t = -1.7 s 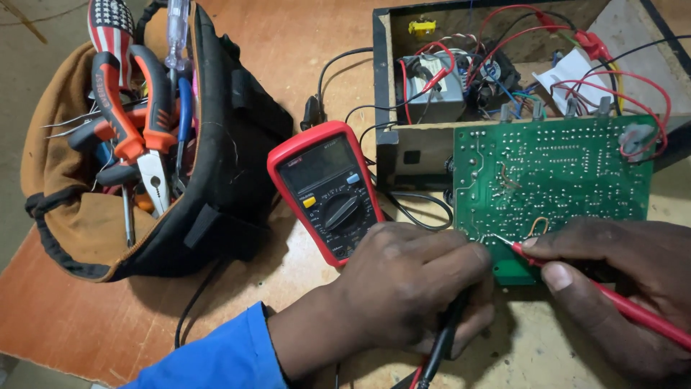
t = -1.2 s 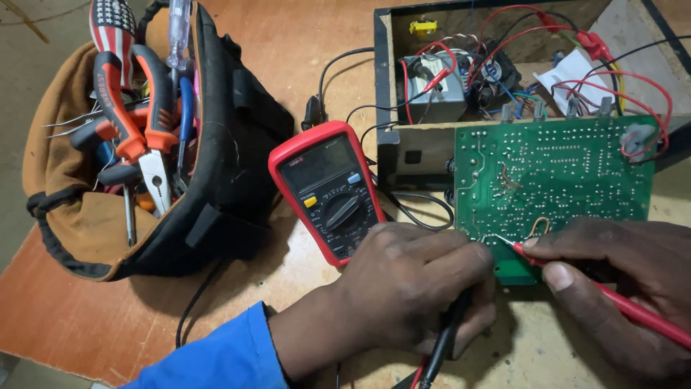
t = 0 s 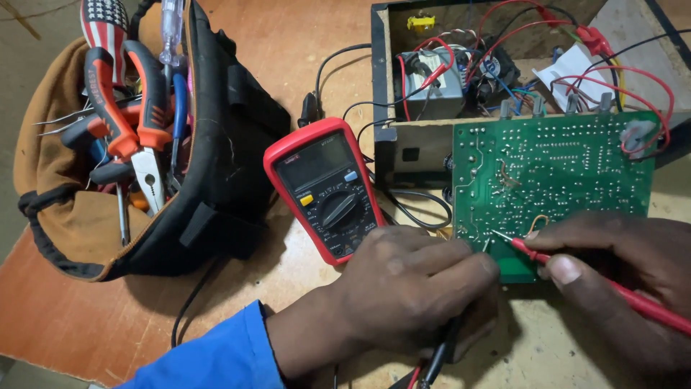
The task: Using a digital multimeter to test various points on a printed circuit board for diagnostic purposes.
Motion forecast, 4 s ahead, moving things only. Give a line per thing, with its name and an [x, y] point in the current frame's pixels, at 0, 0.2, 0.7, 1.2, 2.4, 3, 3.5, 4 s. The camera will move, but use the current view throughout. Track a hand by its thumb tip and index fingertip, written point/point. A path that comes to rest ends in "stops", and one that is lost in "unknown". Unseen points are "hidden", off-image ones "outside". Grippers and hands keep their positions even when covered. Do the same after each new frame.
red multimeter probe: [606, 284] [604, 283] [602, 284] [602, 285] [618, 238] [608, 260] [598, 269] [593, 269]
black multimeter probe: [453, 324] [452, 324] [448, 321] [447, 322] [446, 283] [451, 283] [431, 289] [431, 294]
left hand: [484, 283]/[467, 281] [480, 283]/[465, 280] [485, 296]/[466, 282] [485, 295]/[462, 282] [485, 256]/[490, 217] [484, 246]/[492, 222] [466, 265]/[469, 234] [476, 274]/[467, 250]
right hand: [560, 263]/[529, 238] [555, 262]/[529, 235] [554, 265]/[524, 239] [550, 265]/[521, 239] [572, 229]/[585, 197] [561, 254]/[572, 224] [551, 262]/[559, 229] [553, 264]/[554, 230]

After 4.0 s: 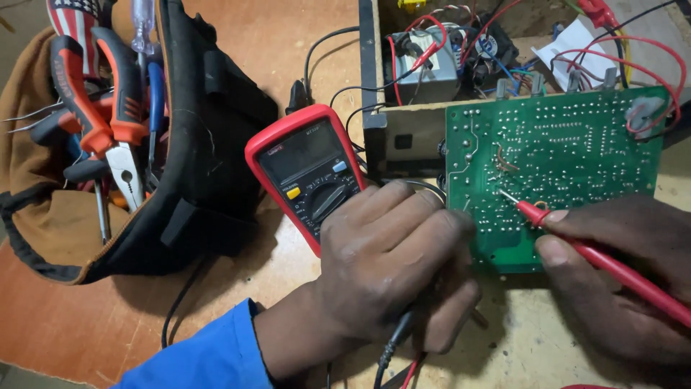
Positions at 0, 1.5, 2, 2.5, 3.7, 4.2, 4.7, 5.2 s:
red multimeter probe: [596, 257] [591, 244] [592, 243] [593, 243] [602, 241] [602, 251] [573, 270] [563, 280]
black multimeter probe: [423, 290] [437, 261] [441, 256] [437, 254] [397, 210] [367, 225] [381, 231] [367, 235]
left hand: [471, 268]/[462, 241] [470, 221]/[471, 213] [475, 222]/[474, 204] [469, 217]/[475, 197] [429, 193]/[416, 151] [404, 213]/[417, 181] [426, 219]/[437, 201] [406, 223]/[421, 182]
right hand: [553, 253]/[555, 217] [551, 241]/[550, 197] [548, 237]/[548, 193] [554, 241]/[550, 198] [570, 244]/[570, 201] [572, 256]/[565, 214] [544, 270]/[530, 219] [527, 273]/[505, 235]

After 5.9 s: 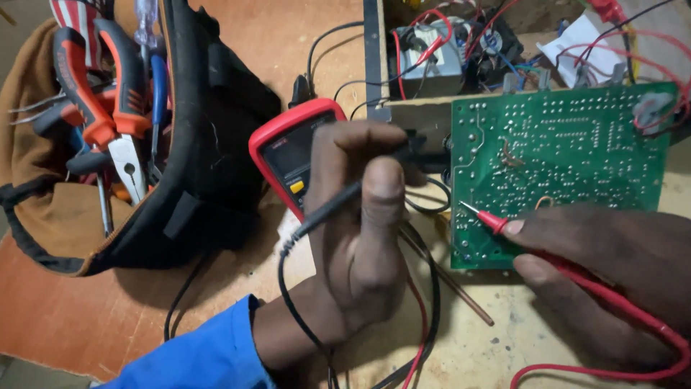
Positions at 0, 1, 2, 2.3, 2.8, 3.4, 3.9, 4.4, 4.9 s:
red multimeter probe: [565, 269] [563, 236] [572, 239] [571, 244] [598, 242] outside outside outside [672, 237]
black multimeter probe: [349, 197] [370, 188] [370, 193] [373, 192] [384, 182] [532, 255] [539, 242] [517, 218] [508, 235]
left hand: [383, 170]/[398, 142] [398, 174]/[415, 162] [402, 184]/[419, 161] [406, 184]/[422, 164] [424, 168]/[431, 135] [608, 249]/[605, 183] [612, 224]/[611, 192] [570, 203]/[574, 179] [556, 220]/[558, 203]
right hand: [535, 257]/[515, 212] [541, 241]/[526, 212] [550, 242]/[533, 214] [545, 244]/[525, 214] [560, 233]/[547, 188] [682, 155]/outside outside/[652, 124] [633, 154]/[635, 143] [598, 186]/[600, 175]

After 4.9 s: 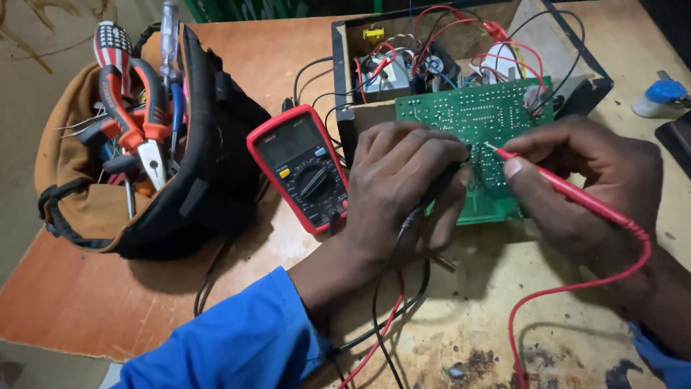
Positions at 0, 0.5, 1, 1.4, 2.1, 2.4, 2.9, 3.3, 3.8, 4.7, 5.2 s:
red multimeter probe: [564, 187] [582, 167] [580, 168] [582, 167] [577, 166] [577, 165] [580, 171] [577, 171] [574, 176] [578, 169] [571, 171]
black multimeter probe: [436, 188] [449, 194] [447, 194] [446, 198] [449, 197] [448, 197] [446, 192] stops
left hand: [466, 172]/[465, 159] [476, 179]/[479, 165] [472, 179]/[475, 165] [468, 180]/[474, 170] [469, 185]/[473, 167] [468, 180]/[473, 169] [469, 176]/[472, 167] [470, 178]/[470, 167] [470, 180]/[471, 164] [463, 180]/[461, 169] [467, 185]/[466, 171]
right hand: [509, 156]/[509, 149] [519, 144]/[520, 140] [519, 144]/[514, 142] [521, 145]/[518, 140] [521, 145]/[517, 140] [518, 145]/[516, 141] [523, 150]/[519, 148] [521, 153]/[518, 149] [516, 155]/[516, 153] [521, 146]/[520, 144] [517, 149]/[515, 146]

